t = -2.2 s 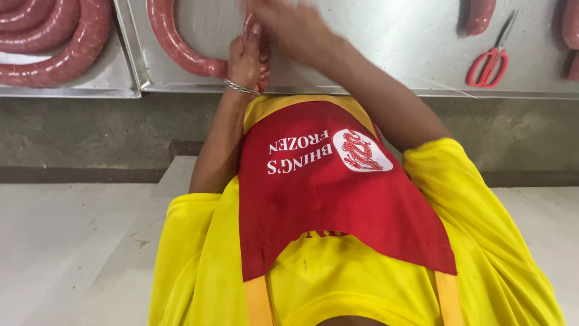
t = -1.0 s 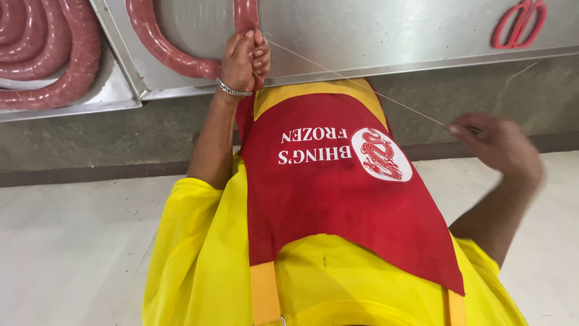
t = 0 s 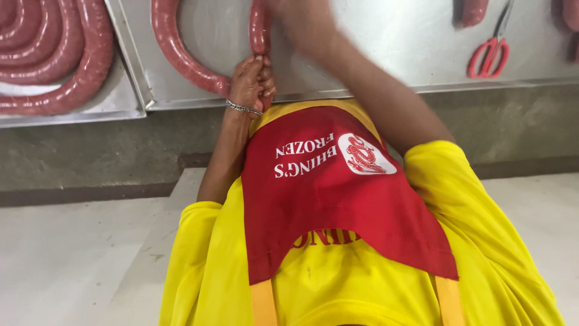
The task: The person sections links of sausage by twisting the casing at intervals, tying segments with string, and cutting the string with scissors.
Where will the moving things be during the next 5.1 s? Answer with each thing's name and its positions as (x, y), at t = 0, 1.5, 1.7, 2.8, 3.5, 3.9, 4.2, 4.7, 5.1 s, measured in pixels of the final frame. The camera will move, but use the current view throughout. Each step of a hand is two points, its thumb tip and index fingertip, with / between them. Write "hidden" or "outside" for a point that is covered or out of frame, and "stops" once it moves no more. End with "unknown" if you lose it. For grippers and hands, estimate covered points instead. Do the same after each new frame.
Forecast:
long raw sausage: (174, 50) (168, 65) (174, 70) (182, 60) (183, 41) (186, 60) (196, 68) (190, 77) (173, 61)
short raw sausage link: (260, 25) (252, 30) (250, 44) (258, 39) (282, 22) (279, 32) (271, 37) (272, 41) (260, 32)
thin white string: (285, 72) (281, 60) (422, 84) (293, 62) (382, 99) (296, 65) (438, 106) (415, 121) (393, 136)
left hand: (262, 58)/(265, 65) (252, 64)/(257, 74) (254, 62)/(259, 73) (249, 63)/(255, 74) (277, 75)/(282, 86) (278, 81)/(283, 94) (265, 67)/(280, 84) (282, 68)/(284, 63) (271, 71)/(270, 62)

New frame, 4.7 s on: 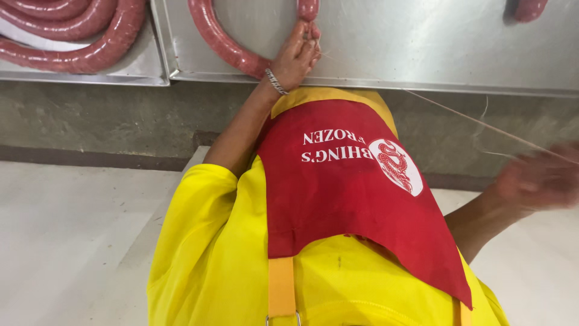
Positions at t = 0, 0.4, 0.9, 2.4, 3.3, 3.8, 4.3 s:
red-handled scissors: hidden hidden hidden (407, 41) (578, 53) stops
long raw sausage: (215, 38) (201, 16) (209, 5) (229, 17) outside outside outside
short raw sausage link: (308, 8) outside outside outside outside hidden hidden
thin white string: (452, 110) (421, 127) (328, 57) (320, 52) (325, 67) (336, 75) (343, 63)
left hand: (314, 40)/(316, 35) (302, 42)/(301, 32) (306, 25)/(312, 25) (277, 26)/(285, 30) (315, 48)/(321, 46) (315, 46)/(321, 45) (314, 42)/(322, 38)
right hand: (495, 154)/(493, 150) (456, 163)/(457, 172) outside (404, 64)/(407, 52) outside unknown

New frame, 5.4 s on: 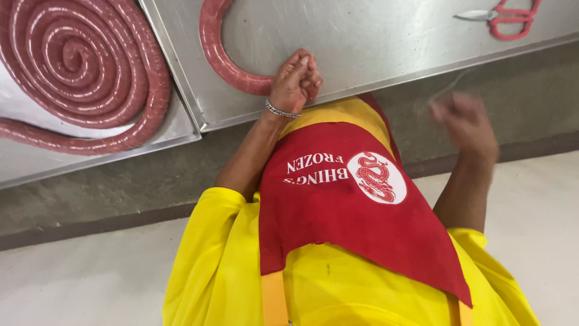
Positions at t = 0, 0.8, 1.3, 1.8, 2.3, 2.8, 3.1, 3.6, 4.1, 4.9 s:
red-handled scissors: (502, 16) (502, 16) (502, 16) (419, 51) (360, 75) (489, 51) (499, 37) stops
long raw sausage: (217, 56) (210, 57) (216, 32) (210, 50) (208, 55) (209, 57) (209, 57) (209, 57) (209, 57) (225, 85)
thin white string: (448, 86) (336, 80) (387, 87) (321, 41) (374, 46) (366, 46) (407, 68) (346, 44) (366, 78) (361, 69)
left hand: (311, 58)/(313, 67) (326, 82)/(327, 59) (315, 69)/(318, 74) (341, 20)/(343, 26) (315, 30)/(316, 35) (331, 28)/(337, 28) (388, 63)/(397, 58) (365, 65)/(369, 62) (365, 56)/(366, 60) unknown
right hand: (418, 109)/(425, 115) (339, 65)/(342, 67) (451, 104)/(451, 112) unknown

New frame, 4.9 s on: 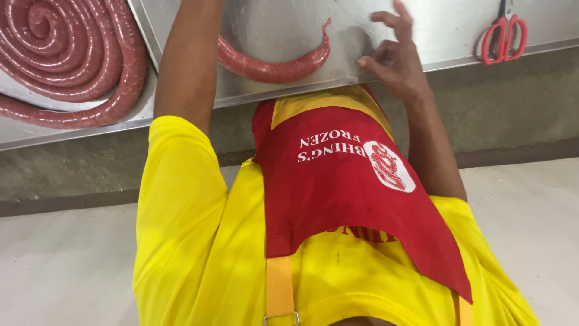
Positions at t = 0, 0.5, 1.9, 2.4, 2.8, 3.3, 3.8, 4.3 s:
long raw sausage: (218, 68) (223, 79) (265, 66) (276, 64) (264, 70) (267, 60) (249, 60) (250, 58)
thin white string: (362, 62) (382, 40) hidden hidden hidden (434, 50) (448, 44) (488, 76)
right hand: (366, 59)/(399, 1) (336, 71)/(324, 31) (464, 77)/(519, 59) unknown

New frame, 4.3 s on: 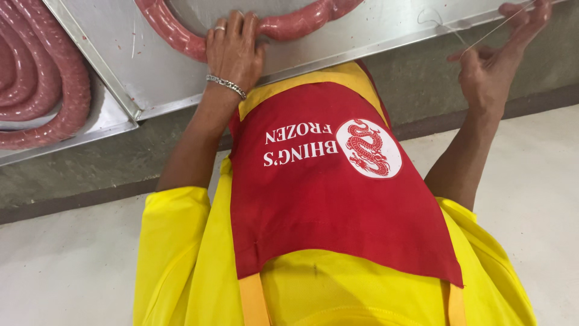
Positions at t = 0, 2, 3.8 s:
long raw sausage: (208, 47) (204, 44) (180, 24)
thin white string: (475, 43) hidden (356, 18)
left hand: (268, 47)/(258, 21) (243, 1)/(262, 26) outside/(211, 12)
right hand: (475, 62)/(536, 14) (282, 14)/(252, 2) (241, 18)/outside

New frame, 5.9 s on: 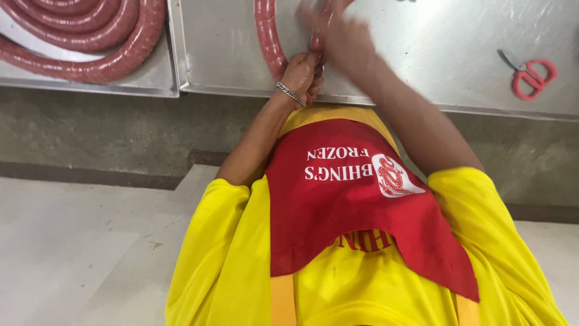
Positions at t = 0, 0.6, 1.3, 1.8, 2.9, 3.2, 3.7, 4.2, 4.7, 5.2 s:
red-handled scissors: (527, 75) (527, 75) (527, 75) (527, 75) (527, 75) (527, 75) (527, 75) (527, 75) (527, 75) (526, 120)
long raw sausage: (274, 56) (275, 59) (273, 61) (273, 71) (274, 60) (275, 67) (265, 52) (263, 53) (254, 59) (307, 56)
thin white string: hidden (416, 139) (500, 106) (384, 106) (522, 101) (467, 123) (403, 108) (417, 129) (483, 163) (381, 120)
left hand: (319, 58)/(319, 68) (316, 50)/(317, 58) (322, 60)/(325, 74) (327, 47)/(333, 61) (328, 67)/(331, 60) (317, 47)/(332, 58) (321, 32)/(324, 47) (324, 28)/(326, 45) (317, 46)/(328, 52) (339, 57)/(345, 66)
right hand: (341, 37)/(324, 8) (458, 188)/(455, 183) (368, 27)/outside (416, 124)/(409, 114) unknown

